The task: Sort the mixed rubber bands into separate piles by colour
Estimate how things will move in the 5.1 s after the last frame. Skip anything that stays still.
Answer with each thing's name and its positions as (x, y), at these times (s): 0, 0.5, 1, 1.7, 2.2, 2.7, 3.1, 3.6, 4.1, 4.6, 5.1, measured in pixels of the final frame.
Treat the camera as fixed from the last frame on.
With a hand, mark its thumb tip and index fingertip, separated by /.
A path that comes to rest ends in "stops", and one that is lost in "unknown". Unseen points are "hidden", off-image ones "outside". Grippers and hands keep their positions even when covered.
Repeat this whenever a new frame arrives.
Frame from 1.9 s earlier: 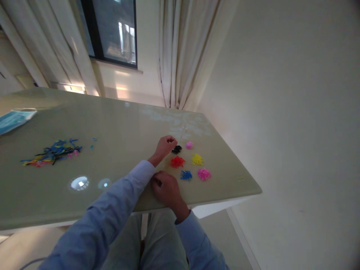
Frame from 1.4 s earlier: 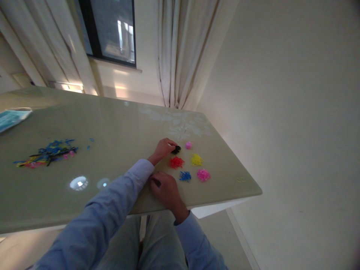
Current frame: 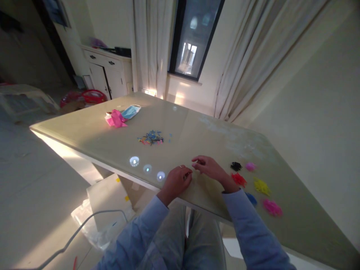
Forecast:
black rubber band: hidden hidden (164, 139) (176, 139) (224, 164) (260, 181) (259, 177) (238, 164) hidden hidden hidden
black rubber band: hidden hidden hidden (174, 139) (227, 181) (227, 181) (227, 181) (227, 181) (227, 181) (225, 180) (238, 165)
left hand: (190, 174)/(192, 176) (185, 173)/(189, 172) (184, 171)/(187, 171) stops
right hand: (193, 164)/(191, 163) (160, 141)/(162, 140) (162, 141)/(163, 142) (177, 142)/(178, 145) (225, 166)/(226, 169) (259, 184)/(260, 186) (261, 180)/(260, 183) (241, 166)/(240, 168) (237, 171)/(235, 172) (227, 185)/(225, 186) (239, 168)/(239, 170)

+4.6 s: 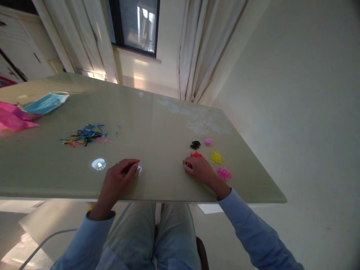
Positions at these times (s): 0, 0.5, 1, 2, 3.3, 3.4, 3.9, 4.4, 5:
black rubber band: (183, 163) (195, 144) hidden hidden hidden hidden hidden hidden hidden
pink rubber band: (108, 141) (108, 141) (108, 141) hidden (108, 139) (110, 140) (115, 139) (177, 168) (220, 166)
left hand: (137, 165)/(139, 163) (137, 164)/(140, 162) (137, 164)/(139, 162) (97, 142)/(102, 137) (109, 141)/(111, 142) (110, 141)/(112, 143) (115, 138)/(118, 143) (178, 166)/(176, 161) (220, 167)/(217, 163)
right hand: (186, 166)/(185, 168) (198, 146)/(198, 148) (198, 148)/(198, 149) (179, 180)/(179, 178) stops

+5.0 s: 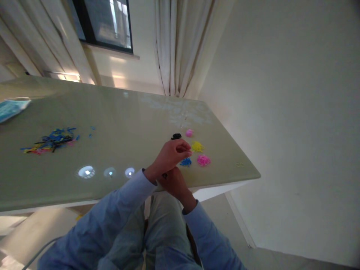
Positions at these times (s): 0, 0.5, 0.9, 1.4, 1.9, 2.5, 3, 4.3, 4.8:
pink rubber band: (190, 152) (207, 153) hidden hidden hidden hidden hidden hidden hidden
pink rubber band: hidden hidden hidden hidden hidden (72, 141) (84, 141) (195, 151) (207, 156)
left hand: (192, 154)/(190, 151) (203, 153)/(206, 153) (196, 148)/(198, 146) (106, 166)/(112, 164) (106, 170)/(113, 166) (109, 170)/(115, 168) (107, 170)/(114, 166) (107, 169)/(110, 166) (108, 169)/(110, 166)
right hand: (159, 174)/(157, 173) (159, 172)/(156, 162) (159, 174)/(156, 176) (159, 169)/(158, 170) (101, 150)/(101, 148) (72, 141)/(72, 146) (77, 139)/(87, 148) (194, 152)/(196, 150) (206, 156)/(207, 151)

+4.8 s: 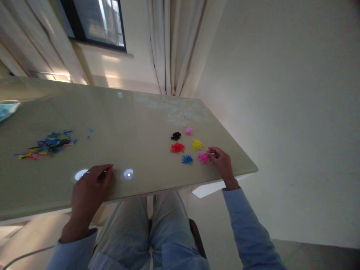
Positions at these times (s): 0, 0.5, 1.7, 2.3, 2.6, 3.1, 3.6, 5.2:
pink rubber band: hidden hidden hidden hidden hidden (31, 152) (29, 150) (196, 152)
left hand: (111, 170)/(112, 168) (112, 169)/(112, 166) (28, 157)/(43, 152) (40, 153)/(47, 156) (34, 152)/(44, 154) (31, 151)/(39, 153) (29, 150)/(34, 157) (198, 152)/(196, 153)
right hand: (207, 152)/(207, 148) (186, 160)/(184, 156) (161, 170)/(160, 166) (161, 169)/(161, 166) (160, 169)/(160, 167) (161, 168)/(161, 166) (161, 169)/(160, 166) (162, 170)/(159, 171)

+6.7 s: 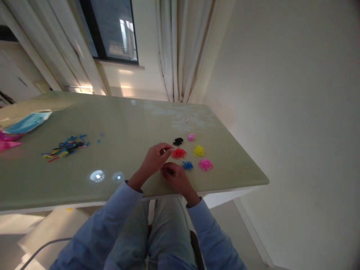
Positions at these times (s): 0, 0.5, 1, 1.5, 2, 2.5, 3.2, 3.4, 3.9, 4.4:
blue rubber band: hidden hidden hidden (88, 143) (96, 141) (129, 150) (161, 159) (170, 161) (193, 160) (191, 163)
left hand: (172, 149)/(173, 150) (113, 165)/(118, 165) (111, 165)/(118, 165) (110, 164)/(117, 164) (107, 163)/(114, 164) (107, 164)/(112, 164) (109, 164)/(110, 164) stops
right hand: (163, 172)/(158, 171) (157, 167)/(157, 166) (96, 147)/(92, 143) (89, 141)/(92, 146) (97, 142)/(97, 144) (129, 152)/(131, 153) (162, 160)/(164, 164) (169, 164)/(170, 168) (196, 162)/(195, 163) (193, 163)/(191, 163)

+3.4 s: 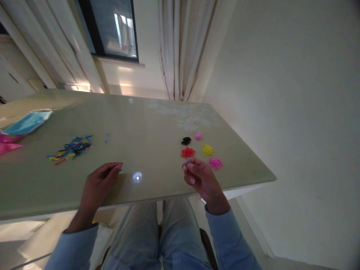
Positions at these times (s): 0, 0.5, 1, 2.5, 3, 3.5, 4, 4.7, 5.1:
blue rubber band: (187, 162) (204, 160) (201, 163) hidden hidden hidden hidden hidden hidden
red rubber band: (60, 162) (60, 162) (60, 162) (56, 161) (88, 168) (155, 156) (185, 150) hidden hidden
left hand: (121, 166)/(121, 166) (122, 166)/(121, 167) (122, 168)/(120, 166) (52, 162)/(60, 162) (87, 167)/(90, 176) (155, 157)/(154, 161) (185, 152)/(185, 154) (174, 150)/(172, 151) (140, 178)/(140, 182)
right hand: (188, 165)/(188, 169) (208, 162)/(206, 163) (204, 163)/(201, 163) (168, 175)/(168, 175) (168, 175)/(168, 175) (170, 174)/(166, 175) (171, 174)/(166, 174) (172, 173)/(168, 174) (160, 167)/(159, 164)

